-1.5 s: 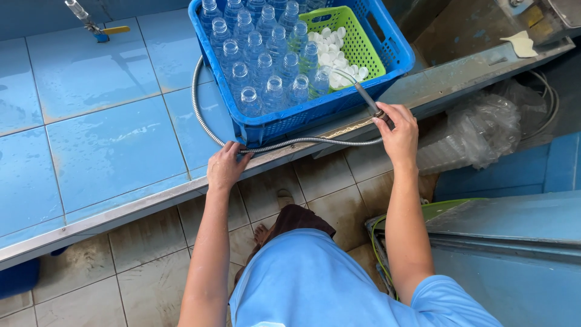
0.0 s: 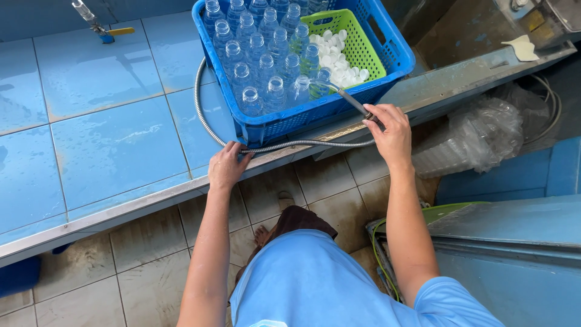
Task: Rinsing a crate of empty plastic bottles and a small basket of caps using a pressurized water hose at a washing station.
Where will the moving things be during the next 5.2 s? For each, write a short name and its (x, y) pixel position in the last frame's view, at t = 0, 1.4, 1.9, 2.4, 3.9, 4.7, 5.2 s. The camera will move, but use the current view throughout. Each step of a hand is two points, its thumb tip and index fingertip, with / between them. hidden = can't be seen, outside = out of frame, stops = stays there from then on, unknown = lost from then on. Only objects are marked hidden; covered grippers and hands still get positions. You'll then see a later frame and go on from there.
metal spray nozzle with flexible hose: (361, 109) (342, 104) (339, 104) (322, 109) (343, 106) (367, 106) (363, 90)
right hand: (364, 120)/(363, 107) (346, 113)/(344, 102) (342, 114)/(340, 103) (327, 119)/(323, 106) (348, 115)/(345, 104) (371, 120)/(372, 107) (363, 101)/(364, 87)

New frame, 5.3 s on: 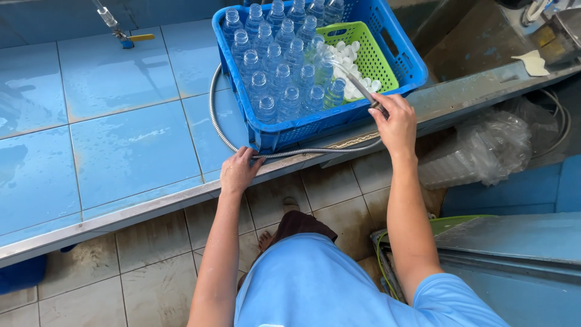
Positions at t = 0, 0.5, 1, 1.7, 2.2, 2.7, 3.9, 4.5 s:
metal spray nozzle with flexible hose: (369, 97) (334, 90) (325, 80) (362, 71) (358, 58) (360, 34) (312, 28) (376, 69)
left hand: (263, 159)/(256, 155) (264, 160)/(256, 155) (263, 160)/(256, 155) (265, 159)/(257, 154) (264, 159)/(255, 154) (266, 161)/(258, 156) (200, 94)/(204, 89) (242, 11)/outside
right hand: (369, 109)/(371, 95) (338, 100)/(337, 87) (329, 92)/(328, 79) (366, 85)/(367, 71) (357, 71)/(360, 56) (358, 48)/(362, 33) (321, 40)/(316, 28) (374, 79)/(376, 63)

